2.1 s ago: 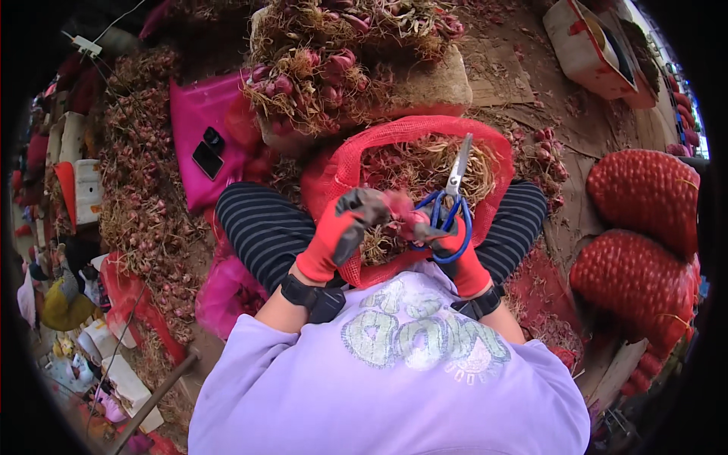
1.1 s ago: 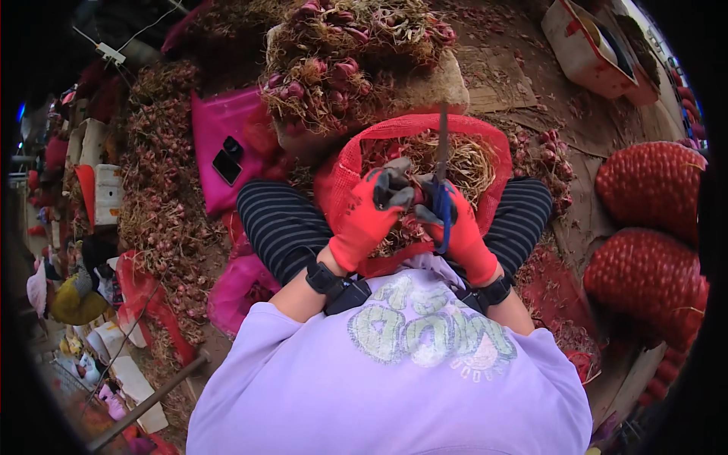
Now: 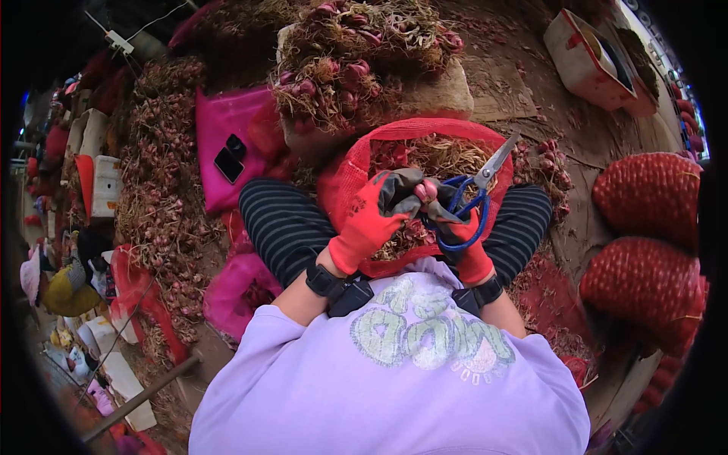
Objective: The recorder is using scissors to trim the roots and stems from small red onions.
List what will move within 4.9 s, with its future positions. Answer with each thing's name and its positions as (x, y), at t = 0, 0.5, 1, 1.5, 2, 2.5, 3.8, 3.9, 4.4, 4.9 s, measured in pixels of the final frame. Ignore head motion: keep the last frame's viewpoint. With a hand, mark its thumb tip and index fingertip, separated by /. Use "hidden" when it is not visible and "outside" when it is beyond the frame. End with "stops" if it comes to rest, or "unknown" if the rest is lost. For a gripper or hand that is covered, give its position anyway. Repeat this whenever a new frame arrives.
blue-handled scissors: (479, 184) (480, 182) (485, 177) (474, 179) (457, 184) (449, 174) (394, 197) (401, 191) (441, 188) (449, 184)
small red onion cluster: (425, 191) (426, 194) (429, 179) (414, 190) (415, 195) (411, 196) hidden hidden hidden hidden
left hand: (415, 207)/(416, 176) (415, 206)/(412, 190) (413, 225)/(421, 209) (403, 201)/(407, 176) (407, 207)/(405, 179) (396, 211)/(403, 189) (400, 200)/(405, 183) (408, 194)/(414, 180) (322, 147)/(325, 131) (337, 130)/(337, 124)
right hand: (430, 202)/(425, 186) (431, 206)/(424, 191) (441, 190)/(431, 176) (440, 198)/(441, 173) (425, 209)/(423, 187) (432, 197)/(418, 189) (417, 223)/(416, 196) (426, 222)/(429, 194) (437, 212)/(431, 196) (444, 206)/(437, 187)

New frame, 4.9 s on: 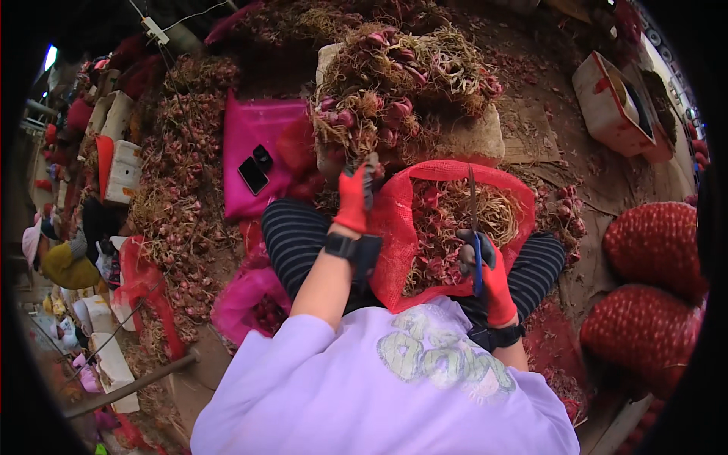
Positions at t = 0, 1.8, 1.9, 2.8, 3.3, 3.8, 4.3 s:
blue-handled scissors: (474, 231) (445, 179) (445, 179) (409, 163) (450, 222) (495, 226) (486, 222)
small red onion: hidden (370, 153) (371, 153) (350, 168) (420, 222) (461, 226) (450, 226)
left hand: (369, 161)/(370, 155) (377, 154)/(375, 157) (375, 153)/(374, 156) (339, 159)/(351, 160) (416, 226)/(423, 222) (454, 222)/(466, 227) (439, 221)/(447, 216)
right hand: (467, 253)/(462, 232) (443, 190)/(446, 190) (444, 189)/(444, 192) (412, 176)/(401, 178) (428, 246)/(437, 222) (479, 234)/(468, 221) (471, 232)/(460, 223)

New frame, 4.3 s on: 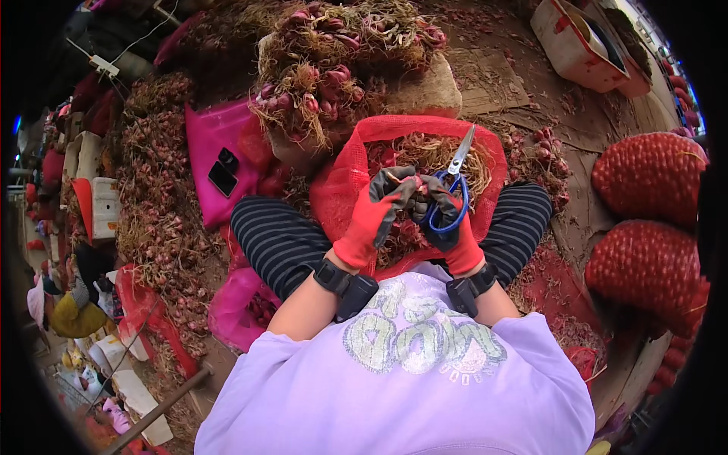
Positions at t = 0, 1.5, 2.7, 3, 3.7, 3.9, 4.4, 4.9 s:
blue-handled scissors: (453, 174) (447, 177) (433, 229) (443, 227) (435, 181) (439, 182) (418, 194) (410, 199)
small red onion: (415, 184) (410, 199) (385, 193) (381, 190) (400, 198) (401, 198) (398, 199) (392, 201)
left hand: (401, 181)/(409, 175) (403, 207)/(409, 188) (389, 206)/(383, 179) (381, 201)/(381, 175) (393, 215)/(395, 188) (395, 211)/(394, 186) (394, 204)/(400, 192) (385, 205)/(395, 193)
right hand: (439, 187)/(426, 180) (430, 196)/(424, 197) (425, 249)/(433, 244) (434, 246)/(432, 239) (411, 193)/(402, 197) (412, 196)/(403, 201) (412, 198)/(415, 193) (399, 212)/(401, 197)

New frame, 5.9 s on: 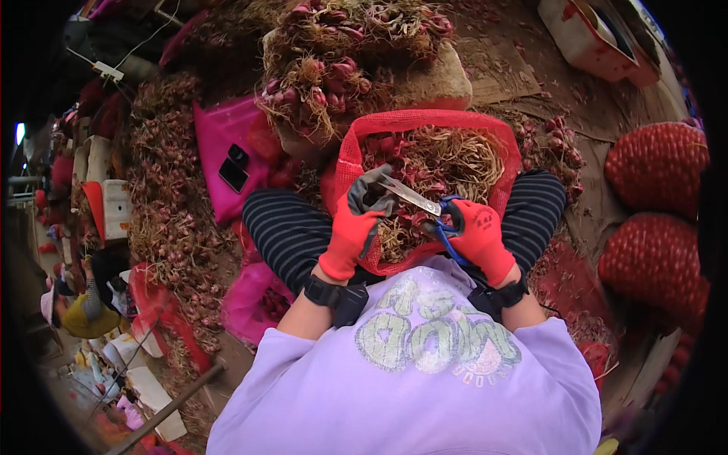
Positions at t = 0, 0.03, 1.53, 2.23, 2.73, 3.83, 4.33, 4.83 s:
blue-handled scissors: (438, 210) (438, 210) (438, 173) (422, 200) (431, 141) (447, 175) (431, 184) (445, 168)
small red onion: (381, 185) (381, 185) (405, 198) (394, 211) hidden hidden hidden hidden
left hand: (386, 209)/(385, 168) (387, 208)/(384, 167) (388, 206)/(397, 193) (396, 211)/(398, 204) (252, 307)/(246, 304) (387, 201)/(394, 200) (399, 206)/(400, 183) (383, 188)/(397, 190)
right hand: (433, 227)/(446, 209) (434, 227)/(447, 209) (417, 197)/(410, 194) (408, 209)/(409, 207) (422, 159)/(426, 149) (434, 197)/(427, 183) (417, 201)/(416, 187) (424, 192)/(421, 172)

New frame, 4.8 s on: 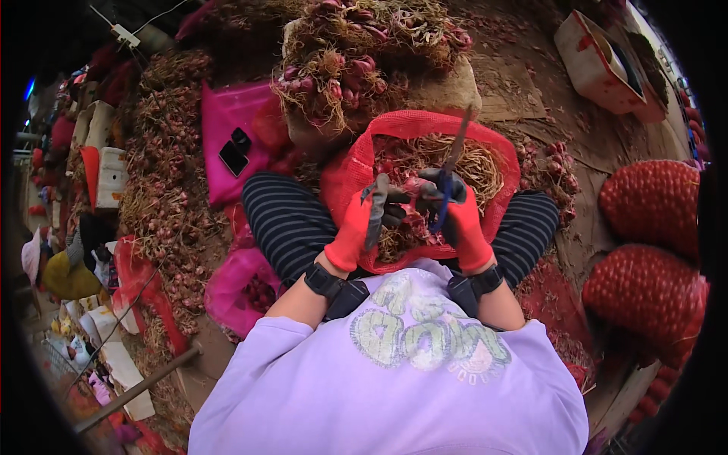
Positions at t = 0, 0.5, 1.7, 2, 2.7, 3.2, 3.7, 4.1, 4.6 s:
blue-handled scissors: (447, 174) (449, 179) (451, 180) (452, 181) (425, 187) (437, 179) (429, 173) (431, 170) (439, 229)
small red onion: (409, 202) (412, 198) (413, 199) (423, 219) (408, 188) (406, 199) (401, 189) (397, 181) (391, 171)
left hand: (385, 187)/(398, 191) (399, 202)/(407, 189) (409, 214)/(409, 187) (409, 221)/(417, 200) (399, 204)/(406, 189) (403, 194)/(414, 191) (399, 186)/(411, 181) (397, 185)/(403, 183) (376, 168)/(381, 172)
right hand: (425, 195)/(423, 175) (433, 196)/(424, 181) (425, 206)/(422, 183) (434, 200)/(429, 183) (415, 202)/(415, 193) (424, 194)/(420, 190) (416, 188)/(414, 179) (415, 183)/(413, 171) (442, 244)/(443, 252)

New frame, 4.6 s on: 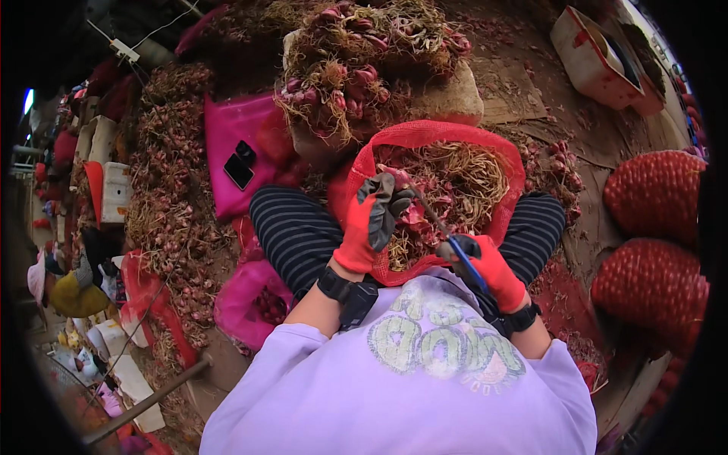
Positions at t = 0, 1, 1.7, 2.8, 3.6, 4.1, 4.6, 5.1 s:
blue-handled scissors: (448, 235) (452, 245) (454, 246) (456, 251) (441, 250) (444, 250) (426, 183) (436, 181)
left hand: (384, 177)/(389, 181) (395, 203)/(386, 184) (399, 205)/(392, 183) (403, 205)/(392, 194) (405, 203)/(395, 187) (401, 210)/(393, 201) (399, 211)/(400, 195) (405, 183)/(414, 195)
right hand: (452, 250)/(454, 258) (456, 259)/(453, 271) (456, 263)/(462, 273) (456, 266)/(462, 278) (440, 269)/(443, 277) (458, 253)/(442, 285) (415, 207)/(418, 196) (417, 194)/(422, 191)

